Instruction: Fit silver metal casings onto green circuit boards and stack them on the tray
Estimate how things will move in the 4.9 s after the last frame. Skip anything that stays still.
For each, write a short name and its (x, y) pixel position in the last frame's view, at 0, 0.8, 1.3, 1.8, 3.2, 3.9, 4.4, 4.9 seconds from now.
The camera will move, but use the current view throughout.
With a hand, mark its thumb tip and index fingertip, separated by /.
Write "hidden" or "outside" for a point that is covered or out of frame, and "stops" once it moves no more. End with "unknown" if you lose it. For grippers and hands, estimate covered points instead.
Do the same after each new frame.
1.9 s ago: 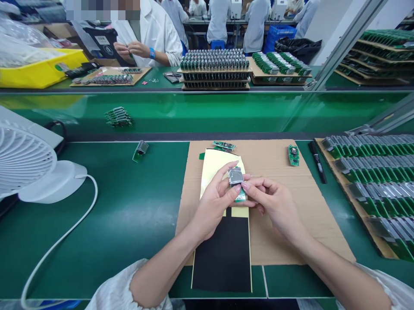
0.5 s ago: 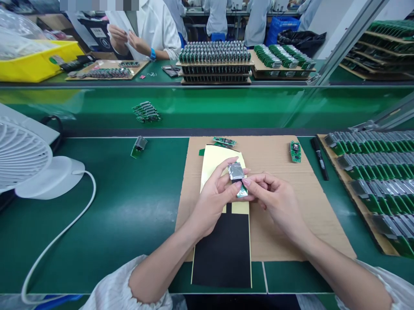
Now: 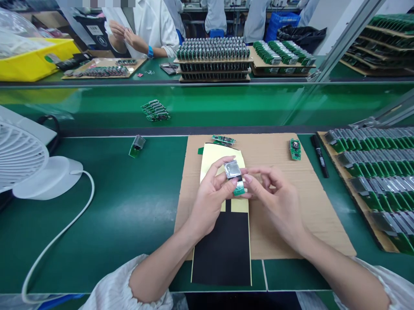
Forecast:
green circuit board with silver casing: (235, 177) (237, 174) (241, 177) (239, 176) (241, 181) (242, 182) (241, 181) (226, 172)
left hand: (242, 177)/(234, 158) (241, 177)/(237, 153) (245, 180)/(243, 159) (246, 181)/(238, 157) (239, 182)/(242, 161) (238, 182)/(242, 163) (245, 184)/(243, 162) (235, 171)/(226, 152)
right hand: (248, 175)/(250, 173) (249, 172)/(246, 170) (246, 177)/(246, 183) (243, 179)/(244, 178) (247, 181)/(252, 186) (248, 182)/(257, 191) (245, 182)/(251, 188) (250, 176)/(244, 177)

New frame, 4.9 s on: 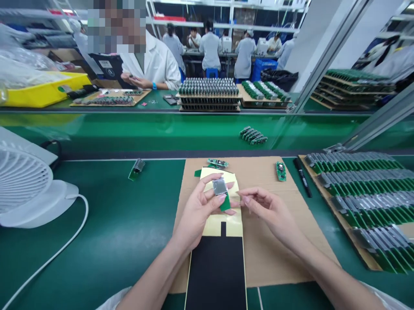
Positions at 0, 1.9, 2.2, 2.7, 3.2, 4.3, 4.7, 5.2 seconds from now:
green circuit board with silver casing: (222, 194) (131, 170) stops
green circuit board with silver casing: (281, 171) (281, 167) (283, 169) (250, 189) (250, 187) (236, 207) (233, 204) (234, 203)
yellow backing sheet with black stickers: (217, 239) (217, 239) (203, 227) (218, 226) (220, 228) (219, 239) stops
small black sticker strip: (223, 229) (223, 229) (202, 217) (224, 220) (225, 221) (224, 229) stops
left hand: (230, 193)/(222, 175) (183, 166)/(176, 162) (204, 182)/(200, 176) (214, 181)/(208, 181) (215, 182)/(209, 181) (230, 204)/(239, 192) (229, 199)/(236, 190) (229, 195)/(237, 199)
right hand: (243, 198)/(239, 198) (268, 165)/(270, 155) (276, 171)/(275, 163) (255, 185)/(240, 183) (255, 187)/(241, 186) (241, 205)/(230, 202) (241, 202)/(236, 196) (249, 206)/(235, 205)

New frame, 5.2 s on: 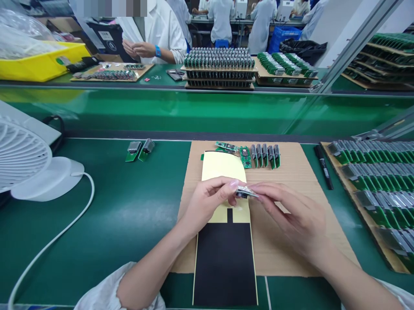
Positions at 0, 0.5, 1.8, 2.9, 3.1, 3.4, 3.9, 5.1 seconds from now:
green circuit board with silver casing: (246, 193) (250, 198) (261, 197) (252, 196) (251, 196) (250, 199) (250, 198) (212, 166)
left hand: (238, 182)/(247, 187) (246, 209)/(254, 190) (246, 202)/(261, 197) (240, 193)/(246, 194) (242, 195)/(249, 193) (243, 195)/(247, 197) (246, 194)/(249, 189) (218, 167)/(215, 154)
right hand: (261, 196)/(246, 194) (261, 193)/(253, 196) (264, 180)/(285, 203) (253, 197)/(281, 222) (255, 195)/(280, 220) (250, 202)/(276, 229) (249, 202)/(272, 232) (244, 191)/(254, 201)

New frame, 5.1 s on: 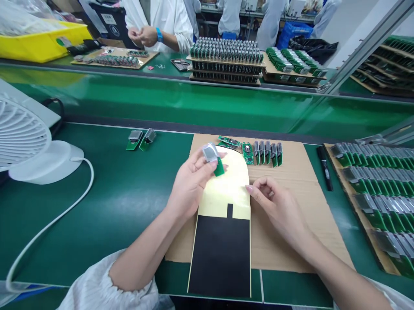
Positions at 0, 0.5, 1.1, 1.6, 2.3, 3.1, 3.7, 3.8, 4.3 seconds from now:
green circuit board with silver casing: (213, 159) (200, 161) (208, 170) (215, 172) (214, 173) (213, 173) (213, 168) (212, 167) (14, 183)
yellow backing sheet with black stickers: (223, 220) (250, 189) (240, 187) (241, 199) (240, 205) (237, 201) (255, 187) (267, 185) (175, 202)
small black sticker strip: (230, 211) (259, 186) (250, 182) (250, 190) (249, 193) (249, 193) (326, 118) (351, 111) (212, 127)
left hand: (220, 161)/(217, 147) (215, 157)/(211, 149) (236, 175)/(226, 155) (241, 177)/(234, 164) (242, 180)/(236, 170) (241, 177)/(233, 166) (233, 171)/(230, 158) (226, 168)/(229, 157) (27, 173)/outside
right hand: (245, 187)/(253, 197) (279, 170)/(283, 167) (262, 177)/(259, 171) (256, 183)/(251, 189) (258, 182)/(250, 191) (258, 184)/(255, 191) (285, 168)/(319, 130) (296, 167)/(343, 126) (193, 161)/(216, 131)

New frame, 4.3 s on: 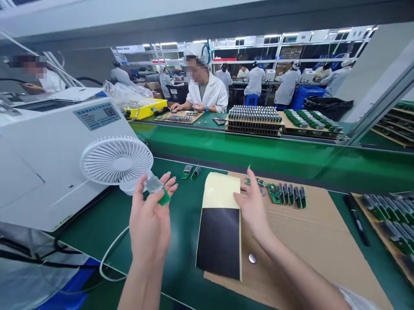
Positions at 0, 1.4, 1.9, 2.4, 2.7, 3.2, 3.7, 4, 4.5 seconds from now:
green circuit board with silver casing: (157, 189) (275, 209) (275, 210) (275, 211) (274, 211) (265, 208) (274, 208) (275, 211) (275, 214)
yellow backing sheet with black stickers: (221, 220) (203, 209) stops
small black sticker strip: (249, 168) (275, 210) (274, 210) (274, 210) (274, 211) (274, 210) (274, 209) (276, 213) (277, 214)
left hand: (167, 185)/(149, 172) (283, 213)/(274, 194) (283, 213)/(275, 195) (283, 213)/(274, 196) (281, 211)/(274, 197) (274, 205)/(263, 197) (275, 209)/(273, 190) (278, 213)/(277, 196) (276, 217)/(278, 197)
right hand: (234, 190)/(249, 170) (282, 207)/(283, 215) (281, 208)/(282, 214) (281, 208)/(282, 214) (281, 208)/(282, 212) (279, 210)/(281, 211) (279, 207)/(277, 215) (280, 209)/(282, 221) (276, 209)/(282, 220)

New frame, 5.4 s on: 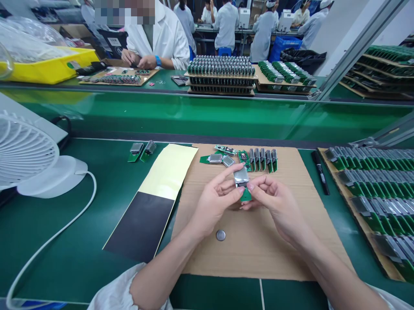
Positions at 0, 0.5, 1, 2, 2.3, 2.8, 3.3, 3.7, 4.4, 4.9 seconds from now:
green circuit board with silver casing: (243, 183) (243, 184) (243, 188) (244, 184) (240, 184) (240, 189) (246, 201) stops
green circuit board with silver casing: (149, 151) (149, 151) (149, 151) (149, 151) (149, 151) (149, 151) (147, 144) (177, 147) (218, 170) (238, 180)
silver coin cell battery: (221, 235) (221, 235) (221, 235) (221, 235) (221, 235) (221, 235) (221, 235) (220, 234) (217, 232) (255, 174)
left hand: (248, 188)/(245, 165) (247, 188)/(247, 165) (239, 189)/(244, 168) (244, 186)/(242, 162) (240, 188)/(239, 161) (242, 185)/(237, 164) (160, 142)/(158, 135) (170, 140)/(173, 134) (214, 162)/(219, 150) (248, 190)/(237, 159)
right hand: (246, 183)/(250, 190) (245, 185)/(251, 192) (243, 189)/(253, 192) (247, 185)/(252, 191) (244, 187)/(251, 192) (240, 187)/(245, 192) (248, 195)/(254, 203) (220, 234)/(222, 234) (217, 230)/(222, 233) (257, 179)/(254, 178)

